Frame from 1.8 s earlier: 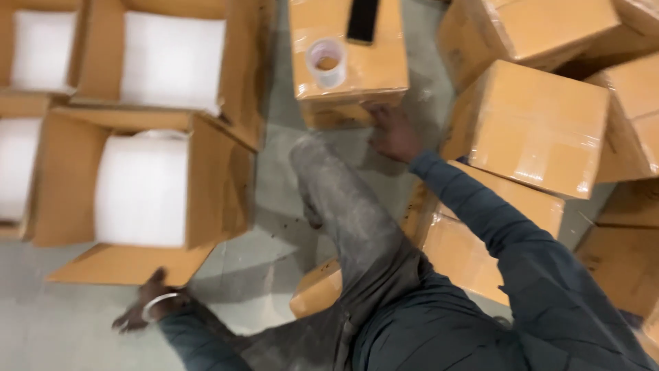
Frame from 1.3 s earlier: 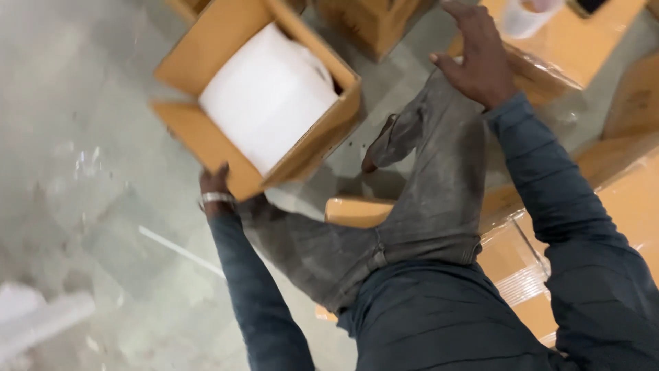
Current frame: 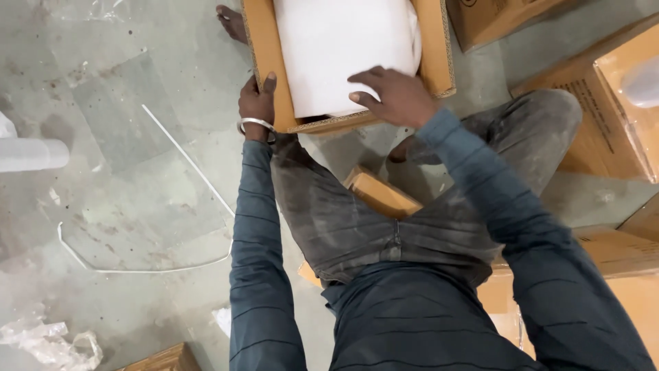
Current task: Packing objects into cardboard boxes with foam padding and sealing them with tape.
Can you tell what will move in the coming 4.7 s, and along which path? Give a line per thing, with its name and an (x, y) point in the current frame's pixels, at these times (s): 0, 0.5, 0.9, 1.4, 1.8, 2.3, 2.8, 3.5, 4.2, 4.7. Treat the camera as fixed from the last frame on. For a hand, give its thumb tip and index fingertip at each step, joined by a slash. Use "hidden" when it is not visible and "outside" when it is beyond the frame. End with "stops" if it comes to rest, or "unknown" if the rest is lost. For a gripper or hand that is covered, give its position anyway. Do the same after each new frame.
cardboard box with white foam padding: (348, 52) (348, 46) (354, 47) (355, 45) (359, 43) (356, 42) (346, 37) (344, 48) (354, 54) (352, 55)
left hand: (272, 73)/(264, 71) (304, 112)/(280, 96) (376, 135)/(358, 112) (373, 127)/(360, 117) (370, 128)/(358, 119) (368, 106)/(353, 107) (347, 88)/(334, 94) (346, 63)/(321, 40) (332, 76)/(332, 65) (336, 74)/(332, 65)
right hand: (355, 100)/(350, 74) (370, 105)/(331, 60) (380, 116)/(333, 71) (368, 109)/(341, 74) (356, 105)/(313, 57) (369, 99)/(318, 60) (361, 84)/(317, 53) outside (336, 69)/(341, 31) (339, 63)/(339, 31)

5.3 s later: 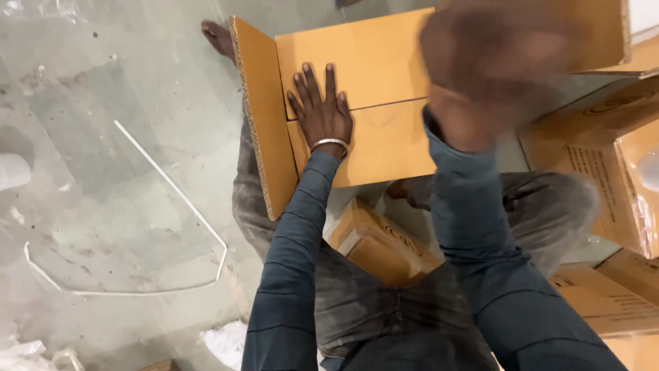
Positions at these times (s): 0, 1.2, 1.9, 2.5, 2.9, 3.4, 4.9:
left hand: (340, 97)/(327, 67) (331, 71)/(317, 97) (382, 153)/(342, 93) (380, 160)/(354, 95) (374, 162)/(371, 95) (378, 148)/(351, 106) (361, 156)/(375, 84)
right hand: (456, 63)/(442, 65) (387, 60)/(392, 89) (367, 65)/(373, 95) (364, 66)/(363, 89) (557, 71)/(557, 48) (397, 91)/(410, 62) (450, 125)/(470, 98)

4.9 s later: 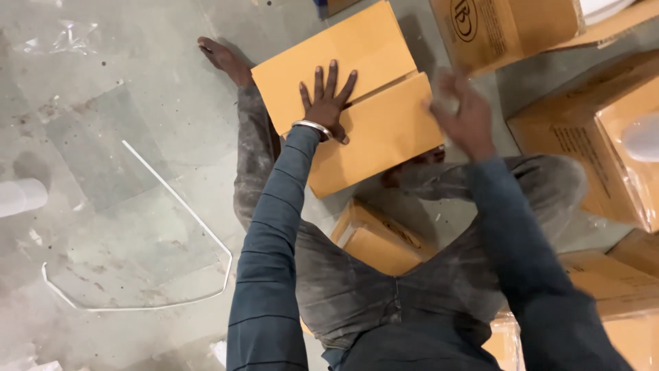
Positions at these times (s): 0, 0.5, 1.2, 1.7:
cardboard box with white foam padding: (348, 103) (345, 111) (349, 125) (353, 123)
left hand: (346, 145)/(353, 74) (363, 157)/(360, 92) (374, 126)/(358, 97) (320, 136)/(296, 133)
right hand: (424, 105)/(442, 79) (396, 117)/(426, 78) (291, 75)/(278, 51) (268, 90)/(274, 60)

